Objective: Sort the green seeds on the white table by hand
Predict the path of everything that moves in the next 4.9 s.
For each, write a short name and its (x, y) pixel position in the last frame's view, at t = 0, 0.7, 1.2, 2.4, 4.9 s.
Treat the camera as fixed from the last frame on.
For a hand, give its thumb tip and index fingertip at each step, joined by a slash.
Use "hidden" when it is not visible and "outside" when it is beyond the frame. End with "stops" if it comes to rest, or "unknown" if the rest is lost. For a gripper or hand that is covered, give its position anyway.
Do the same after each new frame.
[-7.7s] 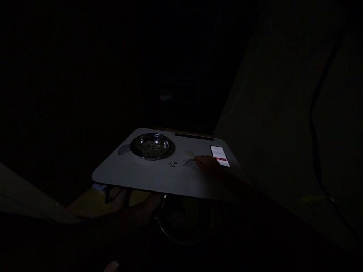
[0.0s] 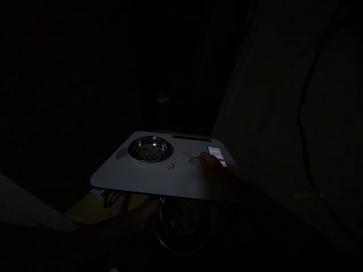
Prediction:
steel bowl with dark and green ingredients: (181, 222) (182, 223) (182, 225) (182, 226) (175, 187)
left hand: (164, 206)/(163, 206) (163, 207)/(163, 206) (162, 207)/(163, 205) (163, 205)/(163, 203) (154, 172)/(156, 178)

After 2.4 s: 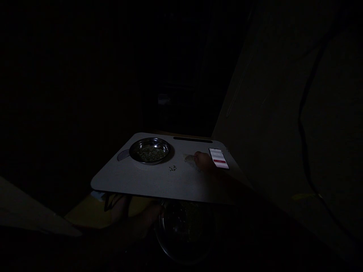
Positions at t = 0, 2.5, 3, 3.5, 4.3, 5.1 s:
steel bowl with dark and green ingredients: (185, 229) (178, 189) (180, 188) (180, 186) (169, 188) (171, 186)
left hand: (165, 208)/(166, 205) (157, 174)/(159, 180) (160, 177)/(163, 179) (160, 175)/(164, 180) (150, 178)/(154, 182) (152, 178)/(156, 179)
right hand: (196, 157)/(194, 159) (201, 159)/(196, 160) (179, 177)/(178, 179) (178, 178)/(178, 181) (194, 160)/(193, 161) (173, 179)/(170, 181)

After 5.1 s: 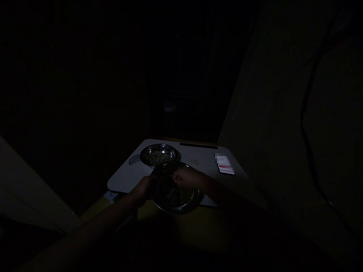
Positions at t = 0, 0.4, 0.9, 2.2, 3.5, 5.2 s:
steel bowl with dark and green ingredients: (177, 188) (178, 185) (178, 184) (174, 184) (179, 181) (179, 185)

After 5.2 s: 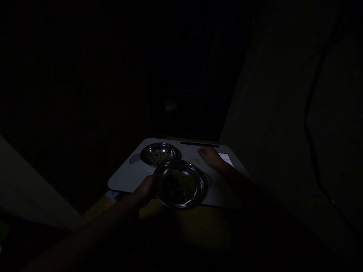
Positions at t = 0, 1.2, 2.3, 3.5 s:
right hand: (200, 152)/(197, 153) (184, 182)/(183, 184) (202, 161)/(202, 163) (185, 172)/(184, 175)

